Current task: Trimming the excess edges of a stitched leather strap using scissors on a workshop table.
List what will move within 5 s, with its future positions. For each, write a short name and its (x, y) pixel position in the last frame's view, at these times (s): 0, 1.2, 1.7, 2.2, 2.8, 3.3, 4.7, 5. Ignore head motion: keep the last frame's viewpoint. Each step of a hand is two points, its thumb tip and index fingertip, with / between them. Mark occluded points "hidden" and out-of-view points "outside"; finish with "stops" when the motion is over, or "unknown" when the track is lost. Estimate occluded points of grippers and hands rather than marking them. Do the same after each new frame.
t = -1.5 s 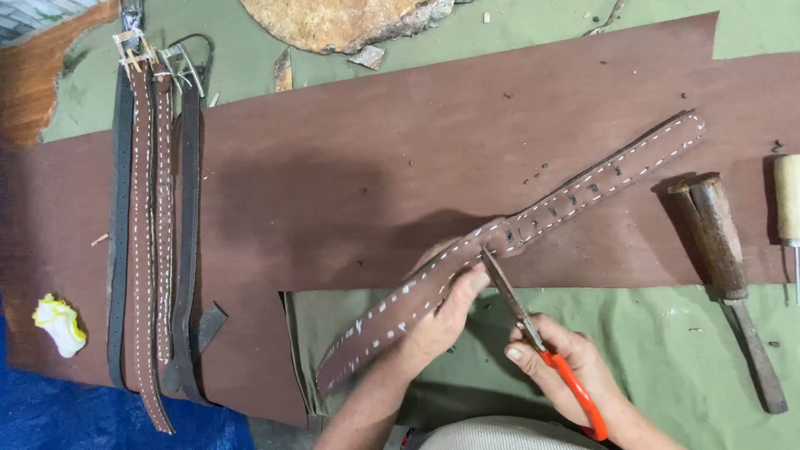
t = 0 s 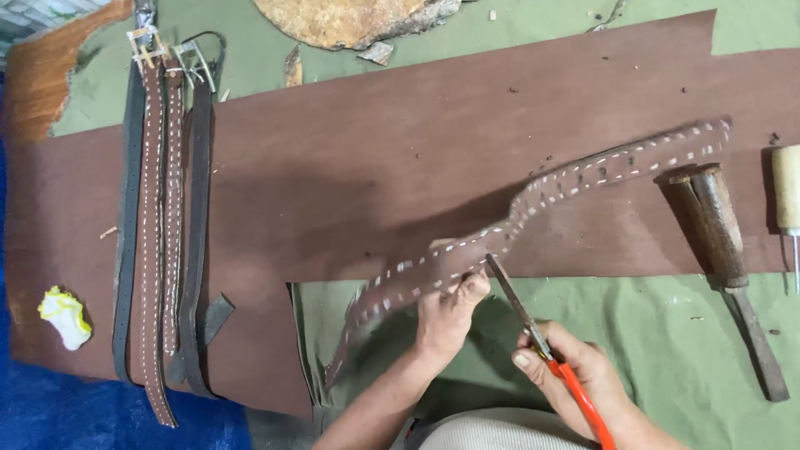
brown leather strap with white stitching: (465, 254) (468, 258) (476, 251) (470, 216) (470, 228) (466, 235) (504, 237) (514, 229)
scissors with orange and yellow handles: (539, 340) (538, 337) (541, 329) (533, 302) (531, 313) (539, 322) (554, 327) (576, 331)
left hand: (477, 280)/(475, 300) (480, 271)/(497, 277) (493, 288)/(528, 262) (491, 236)/(522, 249) (489, 248)/(507, 274) (480, 236)/(486, 247) (501, 238)/(500, 243) (510, 222)/(515, 220)
right hand: (519, 356)/(525, 357) (522, 363)/(520, 356) (529, 356)/(523, 353) (517, 317)/(521, 328) (508, 326)/(516, 340) (525, 343)/(521, 340) (573, 342)/(530, 352) (606, 352)/(546, 361)

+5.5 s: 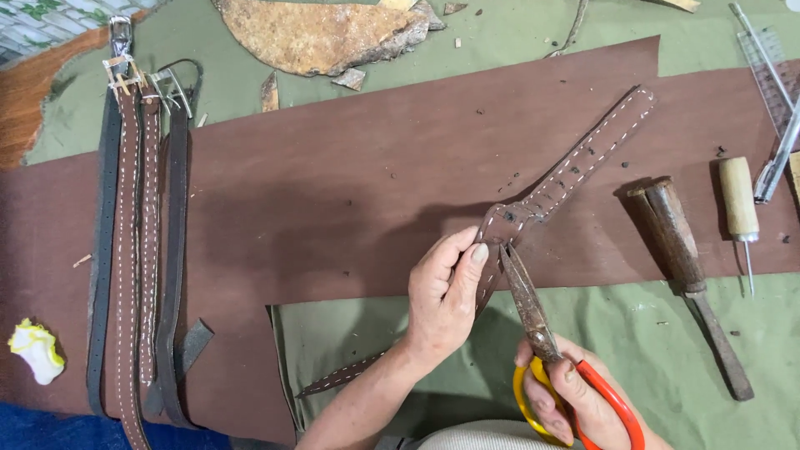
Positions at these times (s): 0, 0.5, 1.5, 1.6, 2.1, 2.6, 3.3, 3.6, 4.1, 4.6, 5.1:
brown leather strap with white stitching: (490, 250) (493, 250) (505, 251) (505, 250) (511, 247) (531, 259) (531, 266) (527, 266) (516, 263) stops
scissors with orange and yellow handles: (541, 340) (544, 338) (535, 340) (535, 340) (532, 332) (563, 344) (558, 344) (566, 346) (558, 353) (551, 353) (549, 351)
left hand: (479, 249)/(486, 232) (486, 259)/(485, 242) (493, 255)/(494, 274) (492, 255)/(495, 274) (499, 258)/(495, 240) (540, 301)/(588, 302) (541, 313)/(572, 337) (552, 321)/(592, 328) (523, 273)/(527, 264) (521, 271)/(525, 257) (517, 275)/(522, 267)
right hand: (559, 361)/(514, 366) (558, 360)/(520, 369) (526, 363)/(514, 354) (525, 362)/(515, 355) (521, 353)/(510, 345) (561, 365)/(533, 368) (548, 371)/(545, 381) (556, 369)/(538, 367) (558, 377)/(531, 369) (550, 377)/(521, 374) (541, 373)/(519, 371)

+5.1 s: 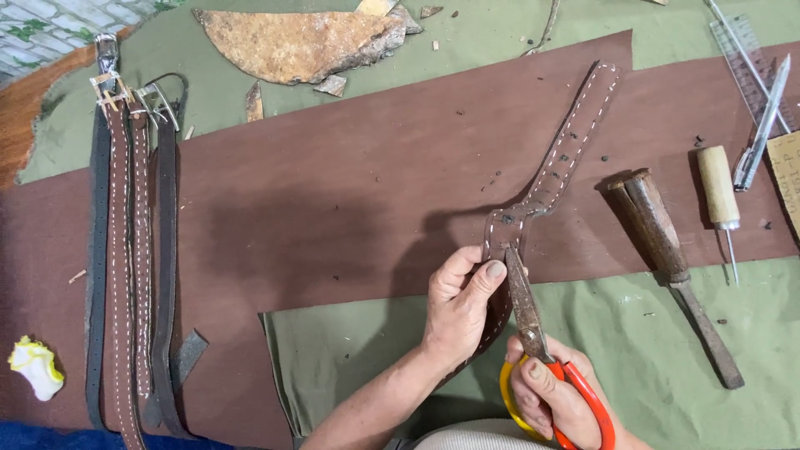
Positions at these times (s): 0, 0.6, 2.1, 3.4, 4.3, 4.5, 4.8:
brown leather strap with white stitching: (499, 255) (506, 258) (489, 198) (476, 196) (483, 206) stops
scissors with orange and yellow handles: (534, 340) (541, 335) (530, 241) (522, 258) stops
left hand: (500, 266)/(505, 258) (516, 298)/(559, 292) (501, 168)/(504, 156) (477, 178)/(490, 170) (484, 185)/(498, 173) stops
right hand: (526, 361)/(507, 361) (539, 358)/(521, 361) (531, 252)/(512, 264) (532, 267)/(504, 281) stops

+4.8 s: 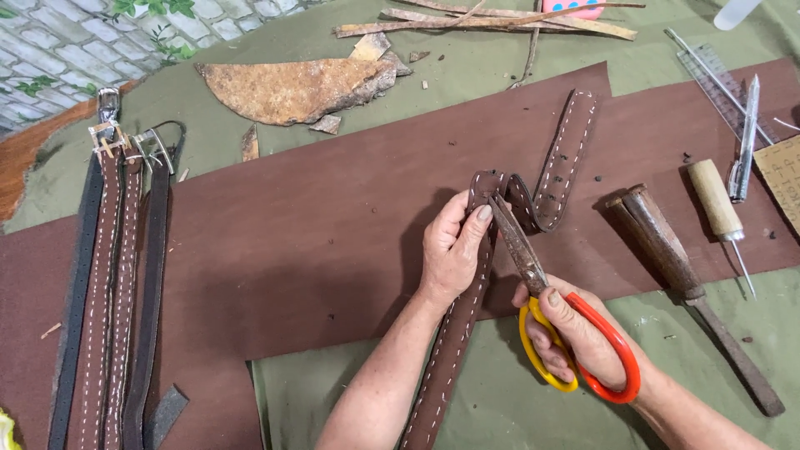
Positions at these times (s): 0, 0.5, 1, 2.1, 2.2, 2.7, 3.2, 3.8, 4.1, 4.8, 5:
brown leather strap with white stitching: (488, 230) (489, 230) (495, 229) (482, 224) (479, 224) (464, 216) (472, 222) (471, 218) (459, 218) stops
scissors with orange and yellow handles: (535, 280) (536, 278) (538, 280) (544, 280) (545, 277) (553, 279) (545, 283) (542, 289) (551, 292) stops
left hand: (486, 209)/(493, 194) (488, 207)/(497, 199) (490, 210)/(503, 201) (484, 211)/(494, 197) (480, 209)/(491, 200) (477, 213)/(487, 205) (480, 212)/(494, 208) (478, 215)/(490, 214) (467, 219)/(487, 199) (471, 216)/(475, 213) (471, 216)/(475, 213)
right hand: (542, 290)/(515, 308) (543, 290)/(518, 310) (536, 293)/(519, 308) (535, 298)/(533, 315) (549, 293)/(528, 309) (552, 304)/(543, 309) (555, 295)/(527, 309) (541, 306)/(527, 320) (535, 316)/(546, 325) (553, 312)/(539, 313) (568, 310)/(536, 311)

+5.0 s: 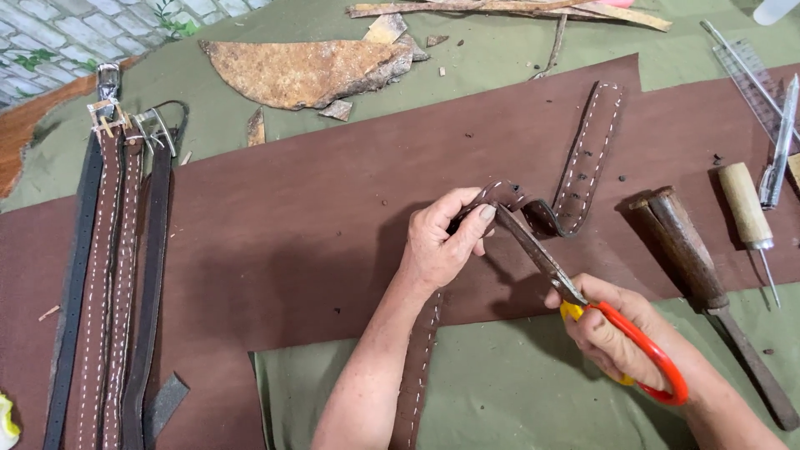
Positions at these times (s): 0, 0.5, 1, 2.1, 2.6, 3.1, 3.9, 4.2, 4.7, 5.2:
brown leather strap with white stitching: (472, 212) (485, 219) (499, 229) (488, 216) (499, 202) (478, 215) (510, 227) (512, 223) (543, 199) (517, 214)
scissors with orange and yellow handles: (568, 289) (558, 293) (553, 294) (560, 289) (571, 290) (572, 291) (543, 291) (540, 294) (577, 262) (562, 289)
left hand: (487, 212)/(492, 209) (498, 214)/(495, 202) (500, 210)/(510, 202) (497, 211)/(503, 192) (496, 211)/(492, 191) (491, 220)/(501, 205) (505, 221)/(501, 193) (507, 230)/(498, 200) (538, 241)/(559, 248) (539, 257)/(589, 249)
right hand: (585, 313)/(548, 311) (576, 302)/(535, 322) (554, 312)/(531, 321) (543, 310)/(556, 328) (558, 312)/(584, 324) (587, 309)/(552, 322) (539, 308)/(522, 320) (534, 312)/(519, 324) (576, 281)/(551, 294) (569, 307)/(543, 322)

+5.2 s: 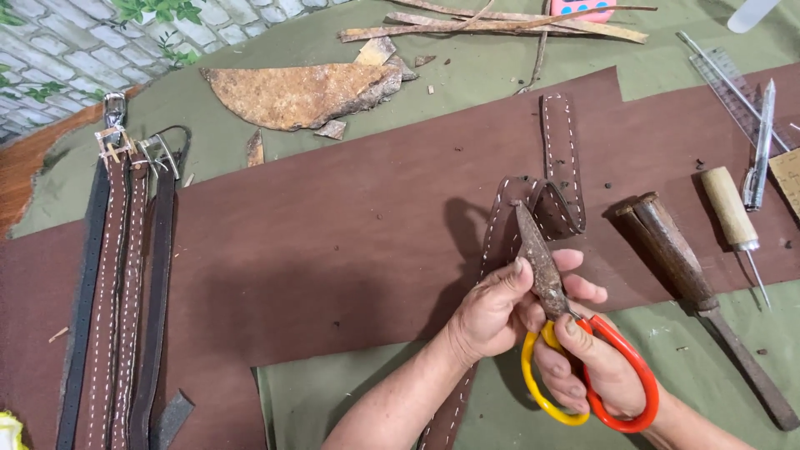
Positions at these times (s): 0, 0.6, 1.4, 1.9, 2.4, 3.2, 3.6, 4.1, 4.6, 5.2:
brown leather strap with white stitching: (505, 228) (502, 243) (486, 240) (436, 226) (480, 252) (500, 265) (506, 268) (507, 270) (505, 270) (512, 258)
scissors with orange and yellow handles: (552, 300) (552, 316) (557, 305) (553, 311) (542, 318) (550, 317) (544, 318) (545, 316) (546, 314) (557, 318)
left hand: (528, 269)/(578, 259) (529, 292)/(562, 302) (450, 220)/(452, 208) (421, 203)/(426, 204) (465, 224)/(468, 219) (478, 242)/(482, 239) (486, 252)/(493, 263) (483, 251)/(493, 264) (479, 251)/(488, 261) (501, 254)/(508, 242)
right hand: (559, 318)/(536, 333) (558, 346)/(539, 361) (555, 328)/(542, 341) (570, 332)/(528, 334) (555, 337)/(522, 344) (525, 356)/(560, 309) (522, 351)/(551, 313) (527, 342)/(546, 316) (537, 335)/(547, 322) (535, 342)/(544, 315)

